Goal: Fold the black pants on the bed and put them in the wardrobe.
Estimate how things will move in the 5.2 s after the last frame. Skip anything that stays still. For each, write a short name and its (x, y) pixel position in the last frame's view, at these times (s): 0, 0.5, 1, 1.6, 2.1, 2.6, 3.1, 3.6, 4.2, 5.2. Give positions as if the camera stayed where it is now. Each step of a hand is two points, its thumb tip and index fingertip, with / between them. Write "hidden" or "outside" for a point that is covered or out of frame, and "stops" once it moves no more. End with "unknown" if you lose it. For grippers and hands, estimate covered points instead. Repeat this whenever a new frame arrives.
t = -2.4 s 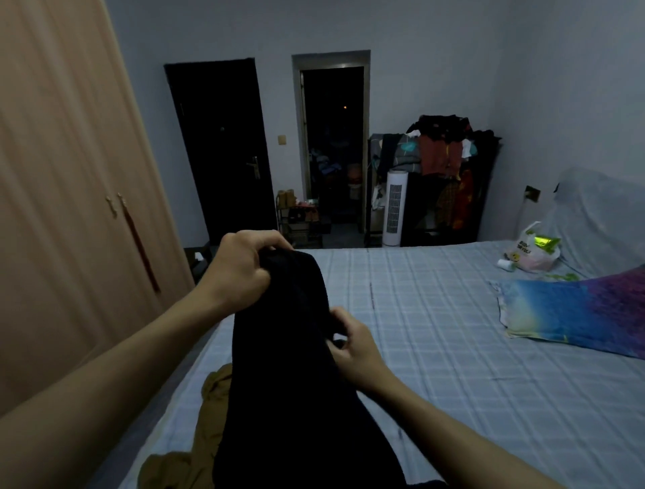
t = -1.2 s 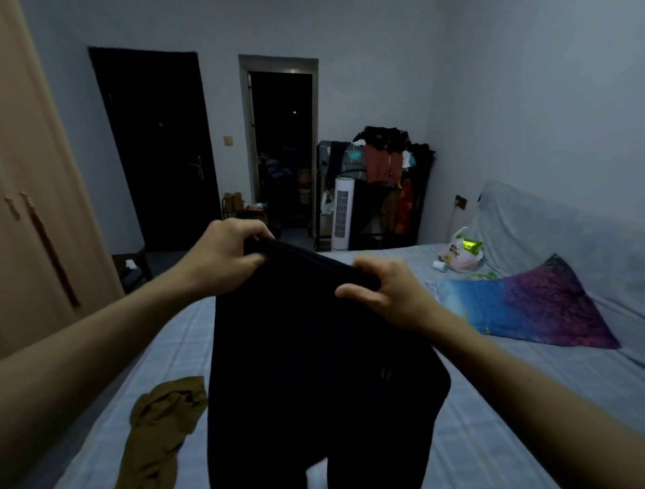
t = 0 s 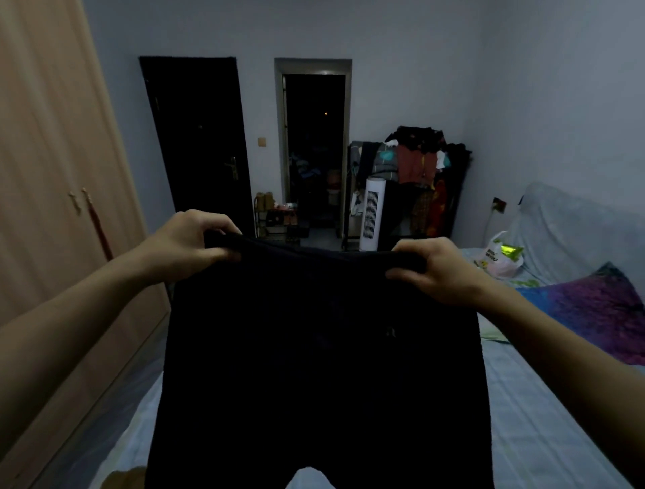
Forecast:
black pants: (321, 358) (312, 335) (321, 356) (329, 338) (332, 332) (346, 353) (338, 341) (295, 355) (313, 352) (405, 415)
left hand: (236, 257)/(245, 243) (239, 248)/(242, 237) (239, 270)/(247, 258) (306, 238)/(299, 233) (325, 223)/(325, 229) (312, 297)/(299, 229) (346, 264)/(349, 221) (289, 269)/(301, 219) (271, 227)/(275, 194) (360, 327)/(351, 279)
right hand: (387, 273)/(388, 267) (401, 230)/(388, 227) (401, 278)/(407, 266) (352, 238)/(358, 245) (321, 238)/(331, 227) (354, 291)/(338, 253) (380, 322)/(379, 245) (340, 384)/(346, 317) (371, 411)/(384, 311) (531, 394)/(527, 396)

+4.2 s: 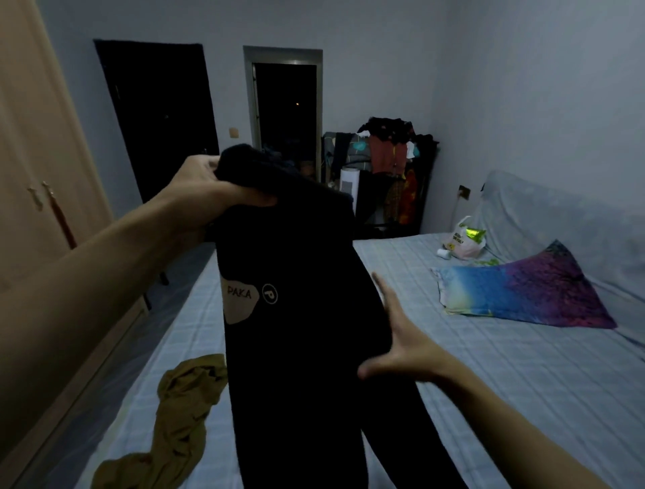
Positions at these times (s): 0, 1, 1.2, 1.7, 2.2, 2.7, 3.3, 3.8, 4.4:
black pants: (302, 323) (385, 372) (382, 368) (349, 324) (329, 275) (357, 455) (361, 438) (361, 438) (386, 434)
left hand: (269, 202)/(269, 174) (347, 283)/(337, 247) (366, 285)/(340, 247) (304, 239)/(301, 222) (298, 264)/(297, 245) outside (356, 444)/(354, 419) (357, 420)/(348, 428) (401, 371)/(394, 368)
right hand: (357, 361)/(365, 279) (486, 340)/(483, 342) (492, 346)/(488, 342) (416, 288)/(412, 283) (411, 271)/(403, 262) outside (383, 422)/(389, 401) (385, 410)/(392, 396) (421, 373)/(434, 373)

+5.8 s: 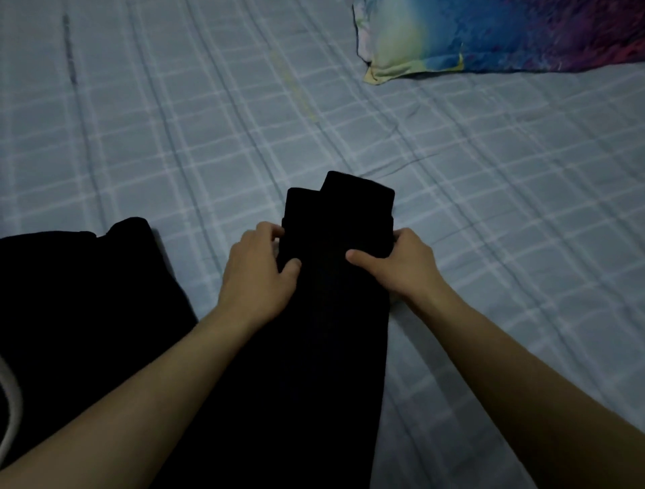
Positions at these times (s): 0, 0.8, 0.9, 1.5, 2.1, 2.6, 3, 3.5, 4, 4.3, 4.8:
black pants: (272, 373) (228, 410) (249, 412) outside outside outside outside outside outside outside outside
left hand: (297, 258)/(286, 235) (230, 439)/(218, 370) outside/(224, 406) outside outside outside outside outside outside outside outside
right hand: (345, 253)/(370, 246) (332, 330)/(346, 308) (340, 327)/(350, 298) outside outside outside outside outside outside outside (5, 345)/(43, 275)

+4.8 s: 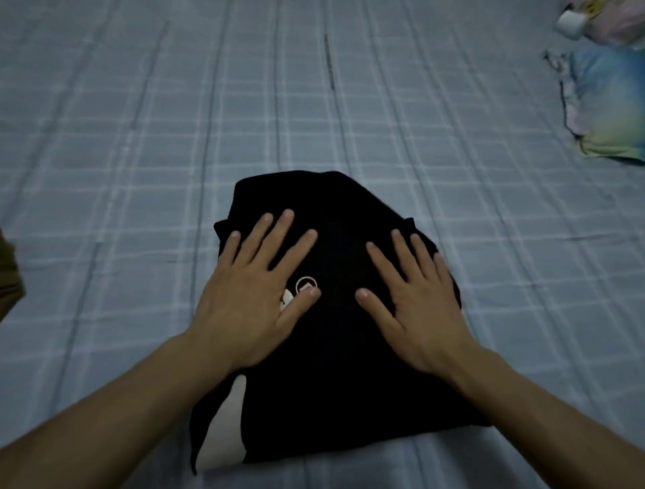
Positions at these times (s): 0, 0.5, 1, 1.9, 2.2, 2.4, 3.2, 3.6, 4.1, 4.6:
black pants: (333, 318) (333, 318) (336, 301) (359, 478) (375, 458) (374, 418) (351, 311) (356, 301) (357, 288) (364, 283)
left hand: (315, 287)/(310, 231) (312, 301)/(312, 236) (245, 434)/(300, 343) outside outside (324, 486)/(364, 393) (344, 332)/(326, 263) (350, 309)/(333, 243) (295, 303)/(339, 259) (305, 324)/(356, 248)
right hand: (363, 290)/(371, 241) (364, 287)/(371, 236) (381, 409)/(379, 319) outside outside outside/(409, 407) (402, 257)/(387, 251) (374, 395)/(380, 267) (381, 359)/(395, 247) (403, 337)/(405, 246)

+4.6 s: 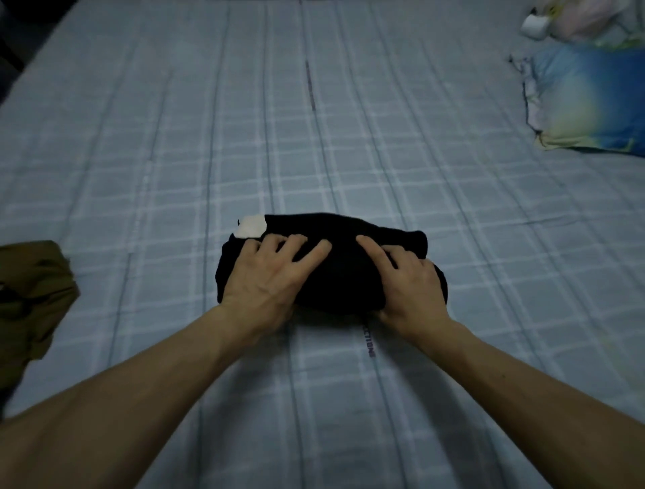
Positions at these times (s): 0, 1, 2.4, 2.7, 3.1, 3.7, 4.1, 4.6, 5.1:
black pants: (333, 267) hidden hidden hidden hidden hidden hidden outside outside

